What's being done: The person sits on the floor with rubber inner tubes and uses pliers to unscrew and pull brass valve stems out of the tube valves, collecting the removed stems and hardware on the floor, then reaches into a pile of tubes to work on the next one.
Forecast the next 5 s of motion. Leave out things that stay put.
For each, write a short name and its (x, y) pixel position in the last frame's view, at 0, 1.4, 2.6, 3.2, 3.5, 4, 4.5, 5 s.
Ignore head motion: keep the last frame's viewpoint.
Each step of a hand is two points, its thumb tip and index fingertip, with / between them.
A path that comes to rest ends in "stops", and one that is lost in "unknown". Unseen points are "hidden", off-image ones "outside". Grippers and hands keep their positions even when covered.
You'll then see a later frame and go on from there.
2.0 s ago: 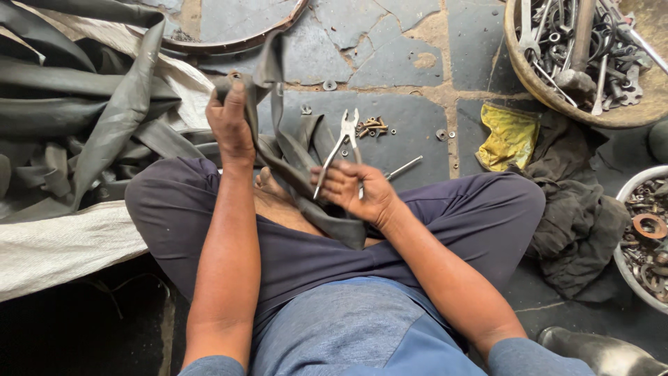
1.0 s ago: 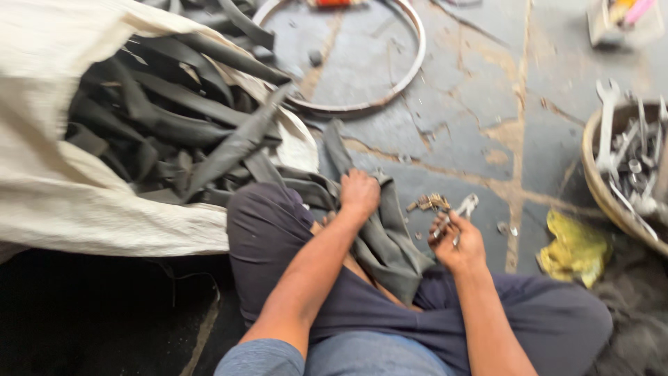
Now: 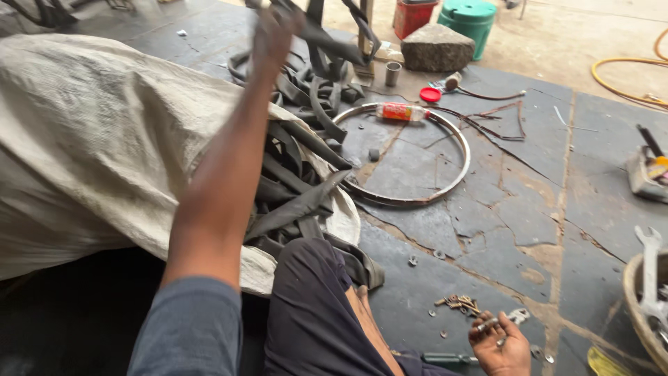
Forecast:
grey rubber inner tube with yellow lettering: hidden hidden (298, 283) (307, 300) (306, 254) (338, 276) (333, 278) (332, 275)
steel pliers: (503, 324) (499, 328) (490, 314) (468, 301) (514, 308) (408, 297) (459, 290) (470, 300)
right hand: (500, 303)/(484, 302) (498, 317)/(482, 316) (481, 315)/(468, 314) (465, 313)/(455, 305) (501, 318)/(487, 313) (389, 325)/(395, 320) (427, 315)/(428, 304) (450, 308)/(444, 302)

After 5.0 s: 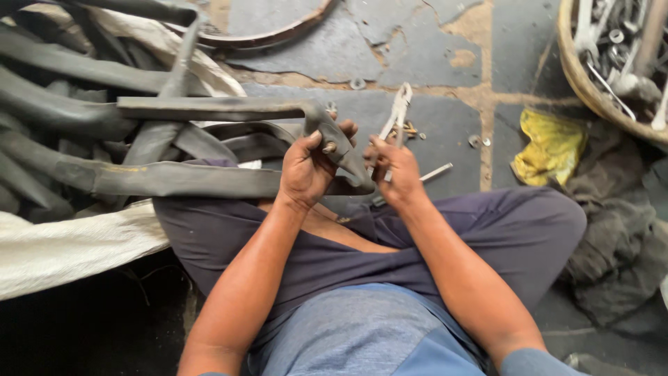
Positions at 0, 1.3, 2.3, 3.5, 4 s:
grey rubber inner tube with yellow lettering: (235, 182) (203, 174) (247, 88) (277, 59) (282, 71)
steel pliers: (396, 123) (341, 204) (400, 141) (398, 159) (403, 156)
brass valve stem: (330, 147) (314, 154) hidden (379, 116) (380, 107)
left hand: (319, 137)/(334, 117) (274, 120)/(333, 126) (364, 89)/(374, 87) (371, 96)/(388, 88) (370, 85)/(382, 81)
right hand: (378, 143)/(372, 137) (375, 243)/(327, 227) (409, 179)/(422, 132) (432, 190)/(382, 177) (419, 206)/(403, 164)

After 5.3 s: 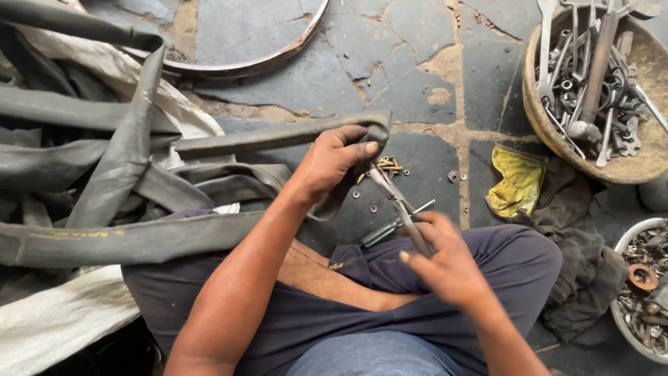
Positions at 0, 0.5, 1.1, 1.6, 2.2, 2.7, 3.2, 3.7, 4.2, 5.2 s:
grey rubber inner tube with yellow lettering: (266, 137) (262, 125) (268, 128) (272, 136) (281, 135) (277, 136) (277, 135) (273, 134) stops
steel pliers: (402, 209) (389, 225) (399, 209) (373, 251) (372, 241) stops
brass valve stem: (374, 167) (373, 172) (369, 170) (374, 169) (388, 161) (383, 162) (383, 162) (380, 170) (377, 171) (367, 173)
left hand: (374, 147)/(379, 141) (357, 148)/(378, 134) (368, 152)/(373, 141) (366, 144)/(367, 148) (382, 147)/(368, 153) (380, 147)/(361, 154) (380, 147)/(363, 153) (379, 148)/(361, 153) (377, 149)/(361, 154) (375, 152)/(358, 152)
right hand: (411, 248)/(413, 227) (427, 278)/(392, 266) (397, 254)/(406, 234) (383, 268)/(397, 255) (388, 169)/(379, 176) (385, 165)/(377, 174) (381, 167)/(376, 169) (388, 166)/(378, 170) (376, 169)/(373, 171) (425, 137)/(395, 158)

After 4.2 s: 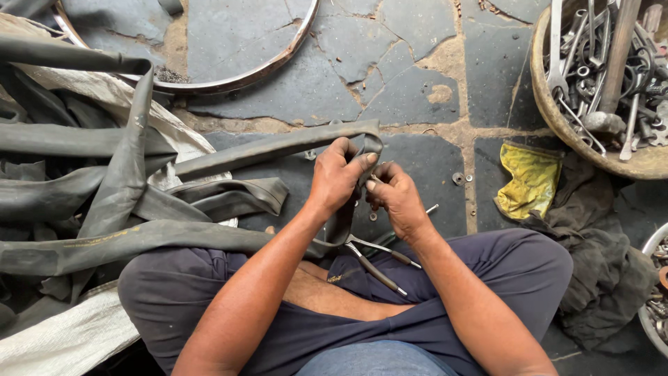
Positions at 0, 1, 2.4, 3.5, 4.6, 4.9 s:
right hand: (372, 177)/(371, 178) (422, 141)/(392, 164) (429, 139)/(401, 163) (369, 188)/(366, 190) (382, 159)/(372, 185) (386, 163)/(375, 186)

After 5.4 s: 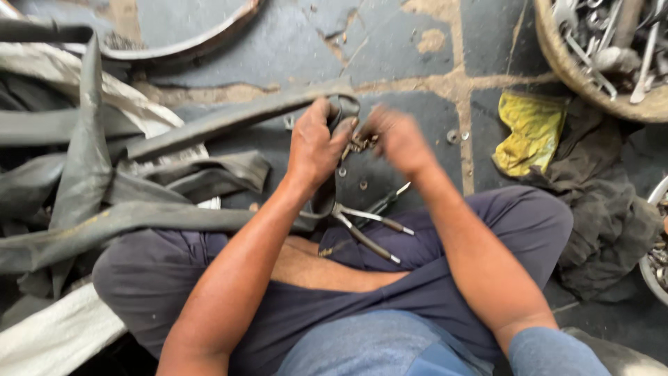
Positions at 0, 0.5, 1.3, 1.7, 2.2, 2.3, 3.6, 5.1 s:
brass valve stem: (353, 145) (354, 142) (355, 138) (356, 135) (357, 136) (357, 135) (371, 128) (366, 126)
left hand: (352, 121)/(332, 121) (354, 121)/(332, 121) (350, 117)/(330, 117) (349, 114)/(330, 116) (347, 113)/(328, 120) (346, 112)/(329, 120) (356, 130)/(350, 123) (352, 134)/(349, 130)
right hand: (376, 115)/(363, 140) (382, 110)/(376, 129) (365, 132)/(357, 138) (363, 140)/(364, 132) (359, 144)/(366, 133) (360, 141)/(364, 136) (364, 129)/(377, 96) (364, 132)/(367, 85)

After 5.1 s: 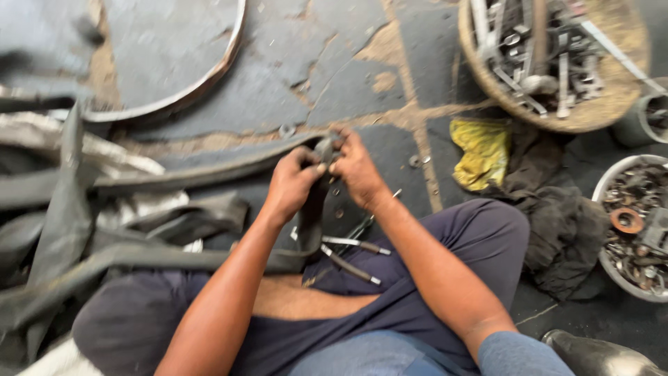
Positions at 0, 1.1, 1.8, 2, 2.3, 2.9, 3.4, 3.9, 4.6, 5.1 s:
grey rubber inner tube with yellow lettering: (219, 173) (214, 172) (202, 171) (191, 168) (198, 174) (208, 190) (216, 182) (212, 185) (184, 185) (203, 180)
steel pliers: (337, 251) (337, 251) (337, 251) (337, 251) (337, 251) (337, 251) (337, 251) (337, 251) (337, 236) (382, 176)
brass valve stem: (334, 160) (336, 163) (331, 151) (315, 136) (323, 148) (333, 169) (334, 168) hidden hidden hidden
left hand: (322, 168)/(319, 166) (326, 167)/(321, 163) (322, 150)/(317, 144) (305, 133)/(302, 130) (314, 149)/(308, 131) (326, 181)/(333, 182) (333, 186)/(327, 178) (327, 183)/(325, 188) (298, 168)/(297, 171) (311, 164)/(312, 166)
right hand: (333, 166)/(331, 124) (337, 167)/(337, 129) (344, 155)/(338, 118) (343, 157)/(338, 131) (325, 154)/(324, 146) (332, 182)/(331, 158) (338, 165)/(336, 162) (329, 175)/(336, 176) (351, 235)/(350, 215) (377, 199)/(379, 200)

